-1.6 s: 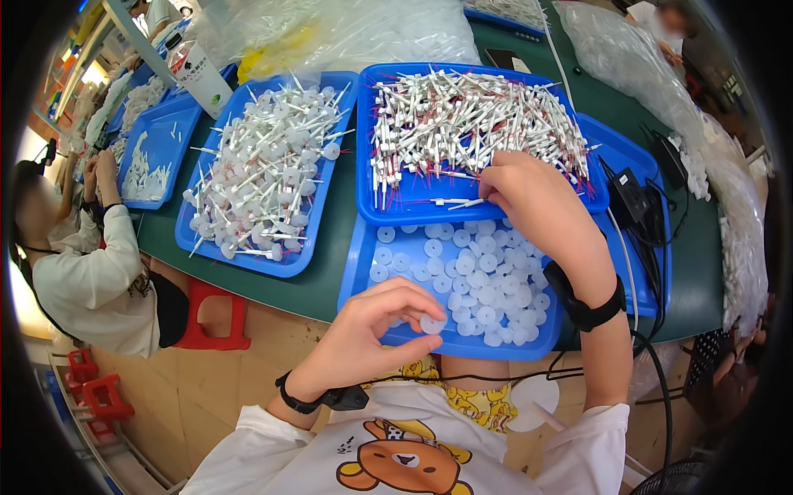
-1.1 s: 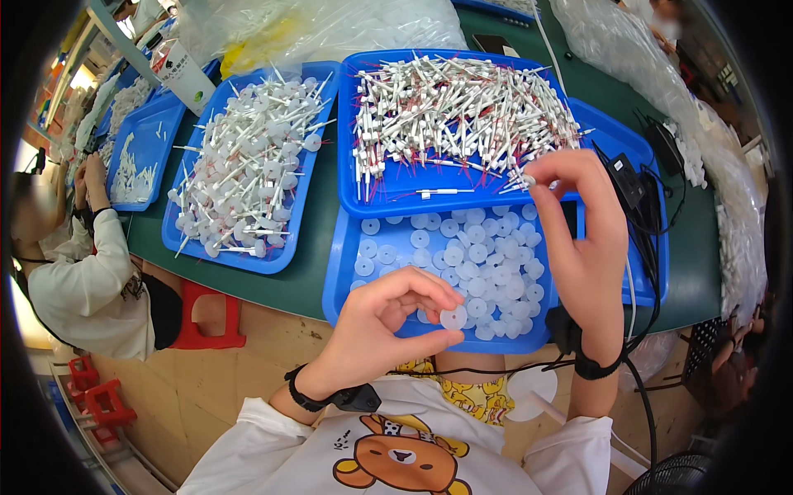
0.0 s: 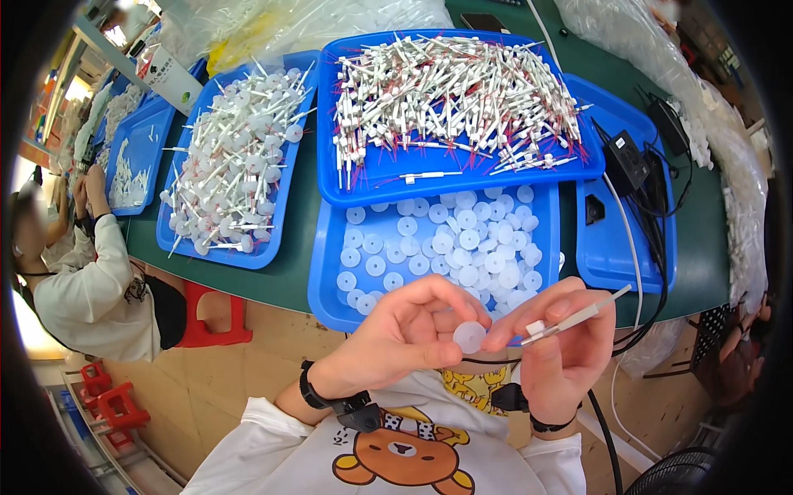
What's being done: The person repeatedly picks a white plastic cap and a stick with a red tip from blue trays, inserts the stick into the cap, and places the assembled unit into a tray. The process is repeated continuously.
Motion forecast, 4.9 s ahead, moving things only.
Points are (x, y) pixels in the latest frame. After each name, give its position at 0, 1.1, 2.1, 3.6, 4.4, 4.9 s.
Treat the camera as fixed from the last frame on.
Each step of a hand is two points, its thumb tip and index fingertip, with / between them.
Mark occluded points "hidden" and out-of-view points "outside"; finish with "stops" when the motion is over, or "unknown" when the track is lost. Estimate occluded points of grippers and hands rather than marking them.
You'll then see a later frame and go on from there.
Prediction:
round white plastic cap: (470, 337) (468, 329) (467, 358) hidden hidden hidden
white stick with red tip: (567, 322) (527, 334) (512, 366) hidden hidden hidden
left hand: (450, 364)/(466, 314) (457, 353)/(464, 309) (458, 383)/(454, 348) (206, 244)/(198, 233) (388, 307)/(380, 296) (396, 289)/(401, 267)
right hand: (537, 332)/(554, 307) (478, 341)/(503, 319) (452, 359)/(475, 346) (488, 343)/(487, 333) (502, 208)/(506, 201) (439, 171)/(439, 164)

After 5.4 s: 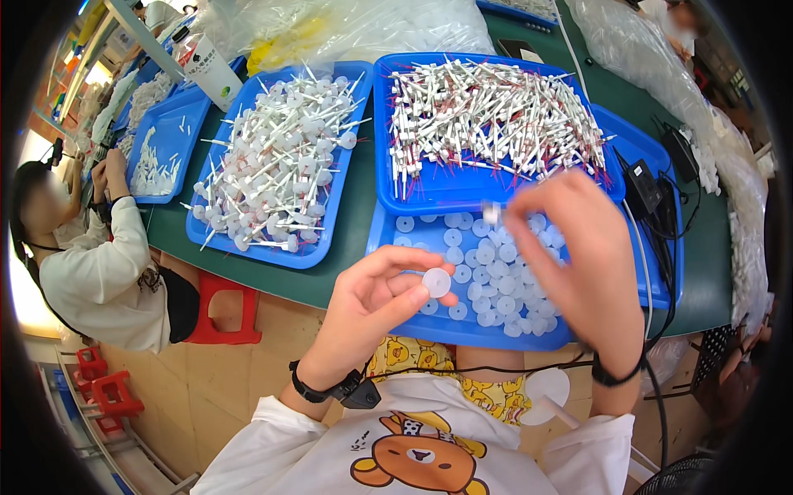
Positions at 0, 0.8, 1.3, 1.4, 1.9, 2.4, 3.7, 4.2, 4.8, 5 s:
round white plastic cap: (436, 282) (451, 296) (460, 299) (458, 299) (461, 304) (457, 307) (466, 324) (479, 348) (484, 405) (486, 388)
white stick with red tip: (494, 214) (508, 302) (515, 308) (516, 311) (511, 325) (515, 322) (508, 344) (501, 347) (494, 408) (496, 390)
left hand: (423, 296)/(436, 260) (440, 313)/(449, 277) (453, 320)/(461, 281) (453, 319)/(460, 282) (453, 322)/(461, 284) (445, 320)/(458, 286) (452, 337)/(466, 303) (473, 374)/(478, 331) (473, 420)/(487, 389) (473, 412)/(483, 380)
right hand: (510, 229)/(517, 213) (530, 334)/(528, 304) (533, 338)/(533, 318) (534, 342)/(532, 320) (527, 349)/(531, 320) (532, 356)/(531, 328) (521, 370)/(520, 358) (514, 359)/(514, 336) (505, 410)/(497, 406) (502, 400)/(493, 395)

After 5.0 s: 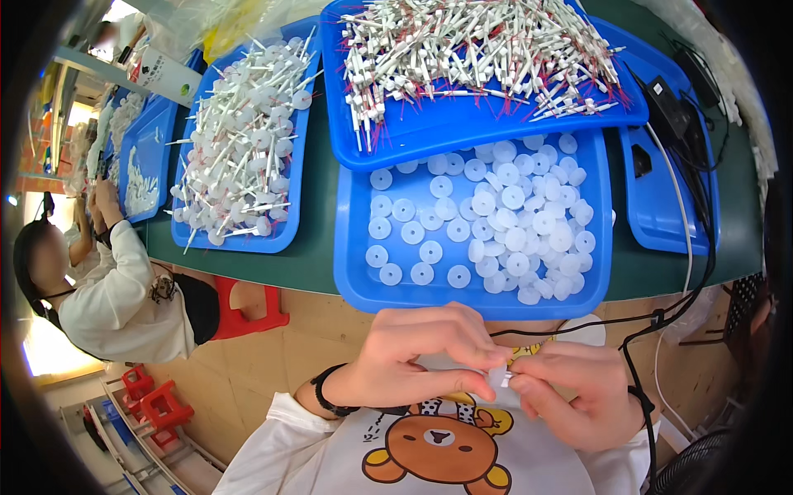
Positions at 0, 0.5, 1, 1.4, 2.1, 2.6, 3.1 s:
round white plastic cap: (497, 377) (188, 168) hidden hidden hidden hidden hidden
white stick with red tip: (511, 377) (199, 158) hidden hidden hidden hidden hidden
left hand: (482, 406)/(492, 369) (198, 177)/(184, 159) (309, 220)/(299, 181) (462, 248)/(444, 179) (479, 247)/(468, 219) (494, 265)/(488, 210) (478, 252)/(456, 244)
right hand: (519, 388)/(508, 382) (544, 361)/(542, 314) (545, 334)/(541, 329) (555, 227)/(566, 183) (499, 233)/(515, 188) (495, 235)/(523, 188) (498, 260)/(501, 219)

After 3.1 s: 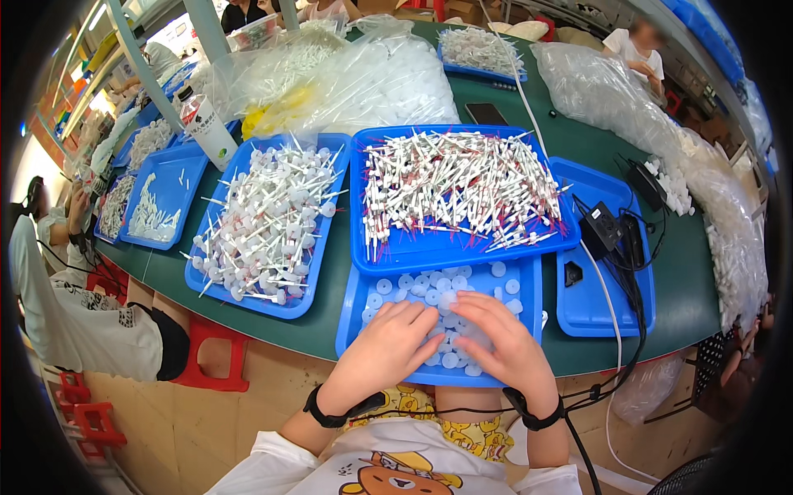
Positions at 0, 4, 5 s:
right hand: (455, 343)/(459, 315) (495, 297)/(497, 290) (494, 288)/(493, 281)

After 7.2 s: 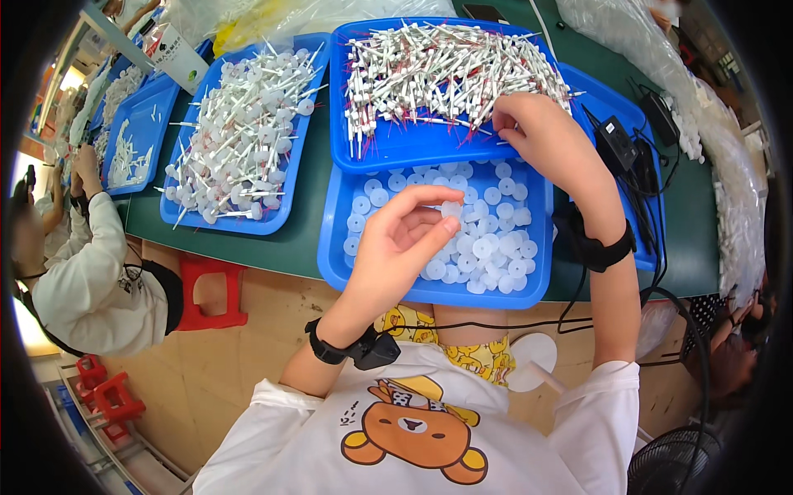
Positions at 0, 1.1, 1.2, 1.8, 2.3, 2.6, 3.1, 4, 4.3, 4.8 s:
round white plastic cap: (451, 212) (459, 235) (459, 235) (466, 252) (463, 256) (451, 256) (456, 258) (464, 267) (467, 279) (474, 291)
white stick with red tip: hidden (523, 284) (523, 282) (500, 276) (512, 273) (550, 292) (546, 274) (507, 282) (504, 286) (499, 290)
left hand: (451, 225)/(455, 195) (456, 246)/(468, 220) (456, 247)/(468, 220) (459, 274)/(466, 231) (463, 286)/(456, 239) (464, 288)/(466, 236) (458, 293)/(460, 238) (467, 299)/(469, 251) (467, 307)/(469, 266) (473, 313)/(467, 285)
right hand: (506, 128)/(505, 121) (549, 327)/(540, 302) (543, 326)/(539, 302) (518, 288)/(529, 267) (516, 284)/(517, 267) (514, 288)/(529, 269) (503, 283)/(521, 263) (474, 284)/(488, 260) (478, 294)/(487, 274) (481, 297)/(488, 286)

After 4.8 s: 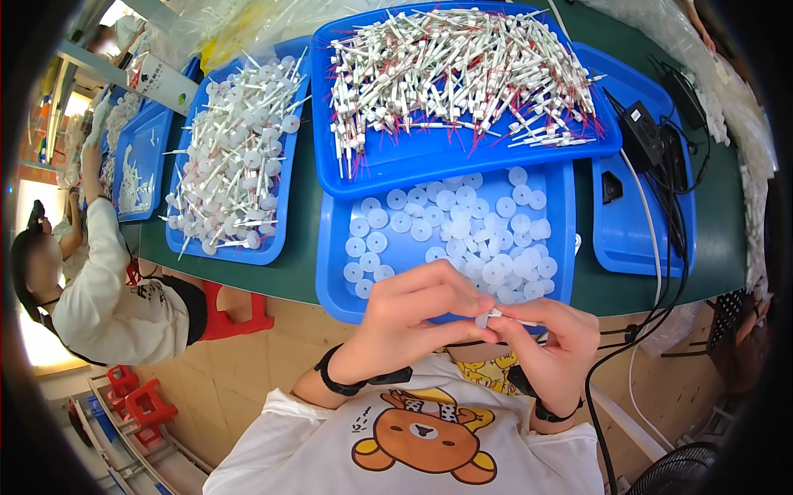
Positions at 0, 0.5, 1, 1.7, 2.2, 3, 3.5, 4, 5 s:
round white plastic cap: (483, 318) (433, 295) hidden hidden hidden hidden hidden hidden hidden
round white plastic cap: hidden hidden hidden hidden hidden (391, 300) (402, 327) (418, 324) (439, 334)
left hand: (482, 341)/(475, 314) (422, 304)/(407, 274) (336, 251)/(327, 196) (446, 282)/(449, 267) (443, 278)/(445, 254) (389, 326)/(374, 280) (410, 368)/(401, 291) (430, 367)/(421, 310) (456, 364)/(449, 320)
right hand: (490, 327)/(498, 314) (514, 349)/(531, 292) (544, 301)/(546, 283) (526, 102)/(518, 86) (529, 60)/(535, 56) (542, 329)/(547, 330) (533, 345)/(537, 337) (524, 352)/(526, 337) (541, 347)/(545, 346)

